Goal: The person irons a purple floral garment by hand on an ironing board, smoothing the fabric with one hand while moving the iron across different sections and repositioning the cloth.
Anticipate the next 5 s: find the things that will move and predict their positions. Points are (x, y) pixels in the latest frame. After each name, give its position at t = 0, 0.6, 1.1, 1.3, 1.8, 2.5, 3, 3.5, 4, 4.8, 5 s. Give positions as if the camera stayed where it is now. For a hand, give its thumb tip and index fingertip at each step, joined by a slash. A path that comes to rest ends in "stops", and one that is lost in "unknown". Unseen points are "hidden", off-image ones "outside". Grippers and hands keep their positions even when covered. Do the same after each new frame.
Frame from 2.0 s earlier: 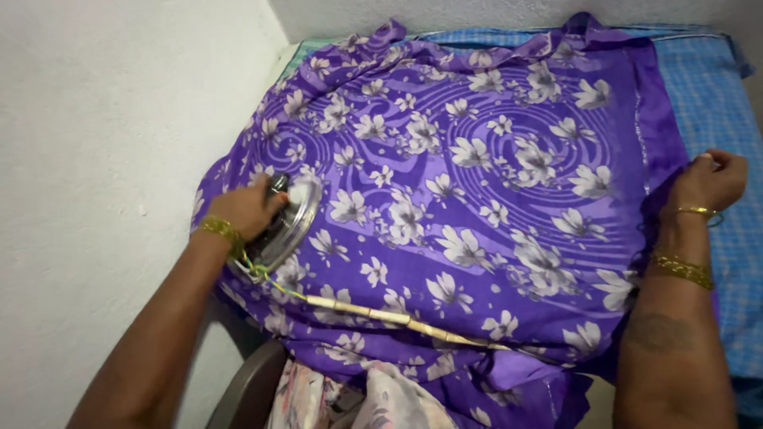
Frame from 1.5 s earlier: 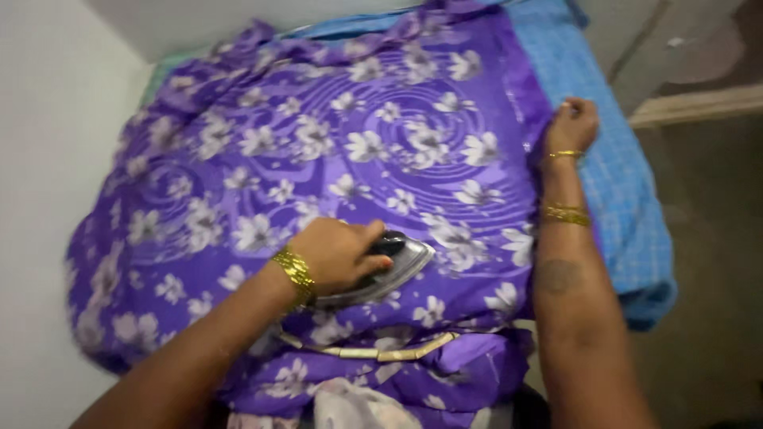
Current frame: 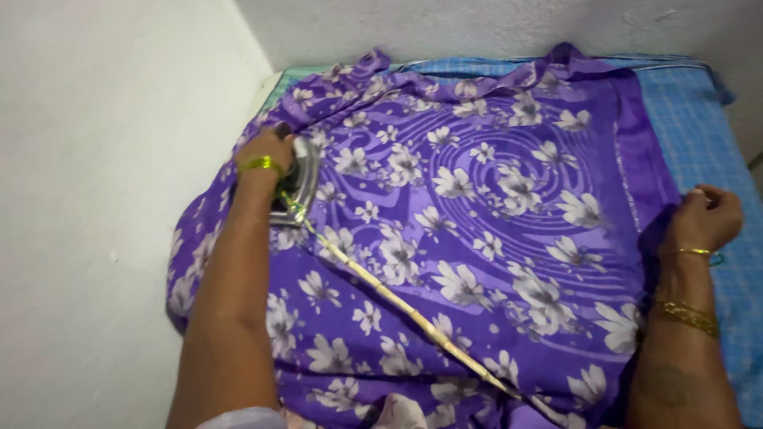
metal iron with black handle: (290, 182) (310, 242) (490, 229) (575, 222) (583, 145) (344, 162) (271, 227) (453, 264) (594, 174) (550, 332) (547, 265)
left hand: (294, 135)/(272, 137) (318, 196)/(298, 193) (520, 188)/(492, 176) (624, 180)/(590, 165) (616, 101)/(581, 98) (350, 116)/(330, 120) (270, 182)/(248, 179) (478, 238)/(459, 219) (640, 136)/(614, 124) (578, 332)/(565, 299) (575, 246)/(562, 221)
right hand: (699, 201)/(698, 193) (688, 198)/(692, 188) (699, 183)/(704, 181) (695, 178)/(700, 177) (690, 183)/(695, 180) (683, 188)/(687, 184) (677, 189)/(680, 179) (686, 176)/(691, 175) (684, 172)/(689, 171) (686, 177)/(691, 175) (682, 178)/(685, 177)

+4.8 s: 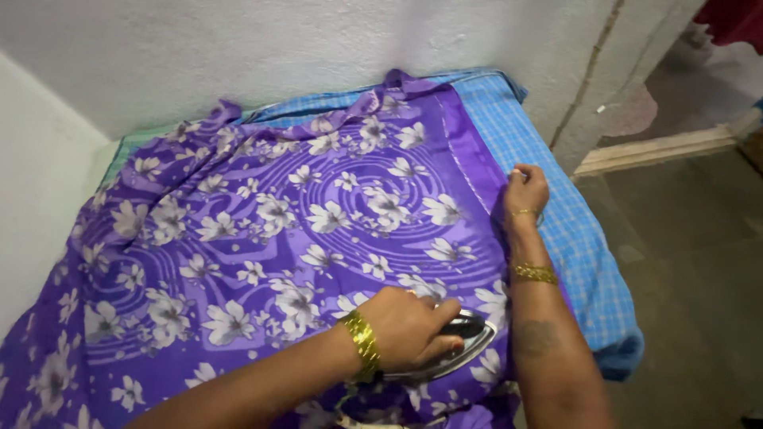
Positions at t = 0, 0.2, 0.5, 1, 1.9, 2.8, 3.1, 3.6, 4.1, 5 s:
metal iron with black handle: (439, 348) (425, 282) (359, 182) (187, 242) (287, 331) (392, 189) (424, 285) (298, 275) (150, 284) (470, 292)
left hand: (460, 341)/(445, 311) (441, 258)/(428, 237) (371, 148)/(354, 141) (180, 195)/(157, 200) (297, 308)/(278, 290) (412, 166)/(396, 149) (445, 271)/(433, 249) (305, 246)/(290, 234) (144, 241)/(121, 238) (437, 233)/(443, 234)
right hand: (516, 170)/(518, 167) (514, 171)/(516, 169) (518, 170)/(520, 168) (516, 180)/(515, 172) (520, 177)/(518, 170) (510, 169)/(513, 167) (515, 168)/(517, 167) (515, 174)/(515, 171) (516, 167)/(515, 161) (460, 236)/(462, 212)

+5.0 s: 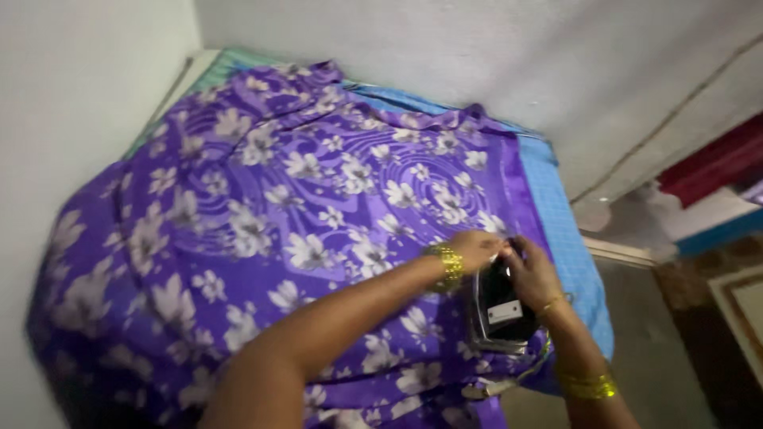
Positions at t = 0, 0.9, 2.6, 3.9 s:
metal iron with black handle: (501, 300) (532, 219) (534, 249) (385, 221)
left hand: (500, 244)/(494, 248) (282, 170)/(272, 136) unknown
right hand: (509, 254)/(512, 238) (540, 179)/(555, 194) (527, 222)/(539, 222) (372, 181)/(382, 194)

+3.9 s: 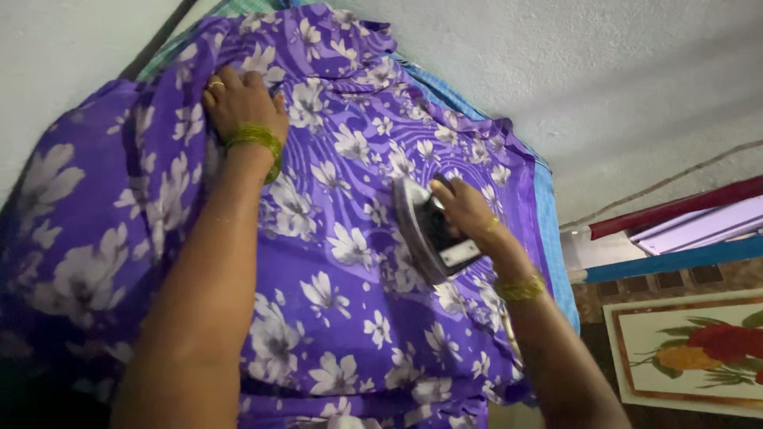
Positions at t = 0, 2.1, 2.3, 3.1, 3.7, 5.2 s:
metal iron with black handle: (436, 230) (543, 248) (540, 271) (536, 223) (529, 266) (537, 305)
right hand: (437, 184)/(438, 200) (556, 209)/(554, 229) (550, 235)/(551, 254) (547, 185)/(551, 201) (533, 229)/(534, 236) (546, 262)/(549, 277)

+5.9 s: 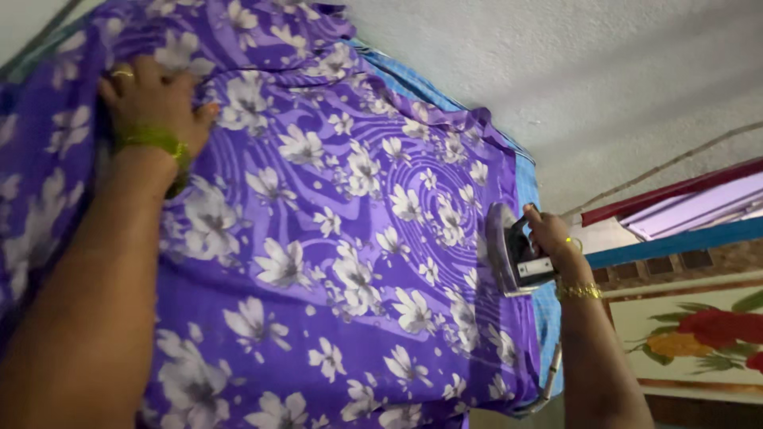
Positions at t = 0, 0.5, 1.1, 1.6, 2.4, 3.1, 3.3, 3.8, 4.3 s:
metal iron with black handle: (517, 250) (415, 206) (259, 200) (293, 162) (507, 215) (528, 237) (527, 219) stops
purple floral garment: (292, 238) (292, 238) (282, 237) (275, 221) (285, 211) (285, 211) (285, 211) (260, 223) (272, 243)
left hand: (211, 109)/(190, 76) (210, 100)/(182, 74) (120, 25)/(188, 59) (134, 35)/(195, 64) (215, 118)/(206, 78) (177, 89)/(137, 73) (169, 84)/(127, 70) (243, 219)/(227, 156) (253, 285)/(253, 287)
right hand: (527, 206)/(529, 228) (404, 159)/(413, 181) (174, 151)/(196, 166) (249, 89)/(288, 103) (523, 168)/(527, 194) (550, 197)/(559, 206) (502, 224)/(509, 202) (490, 287)/(483, 287) (524, 361)/(517, 357)

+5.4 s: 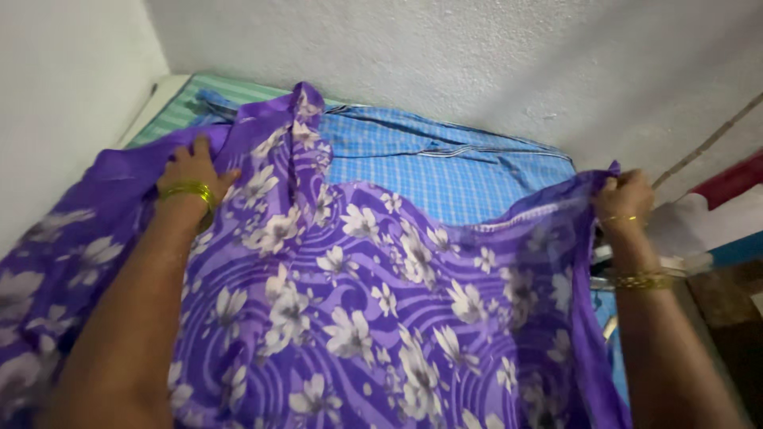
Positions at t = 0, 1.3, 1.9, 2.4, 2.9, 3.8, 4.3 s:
metal iron with black handle: (602, 262) (602, 262) (605, 262) (634, 344) (489, 321) (593, 346) (582, 277)
purple floral garment: (334, 298) hidden (331, 293) (323, 310) (312, 320) (338, 299) (349, 295)
right hand: (607, 182)/(616, 184) (601, 167)/(614, 159) (607, 231)/(629, 236) (632, 315)/(661, 315) (476, 286)/(500, 284) (586, 303)/(606, 309) (579, 235)/(598, 253)

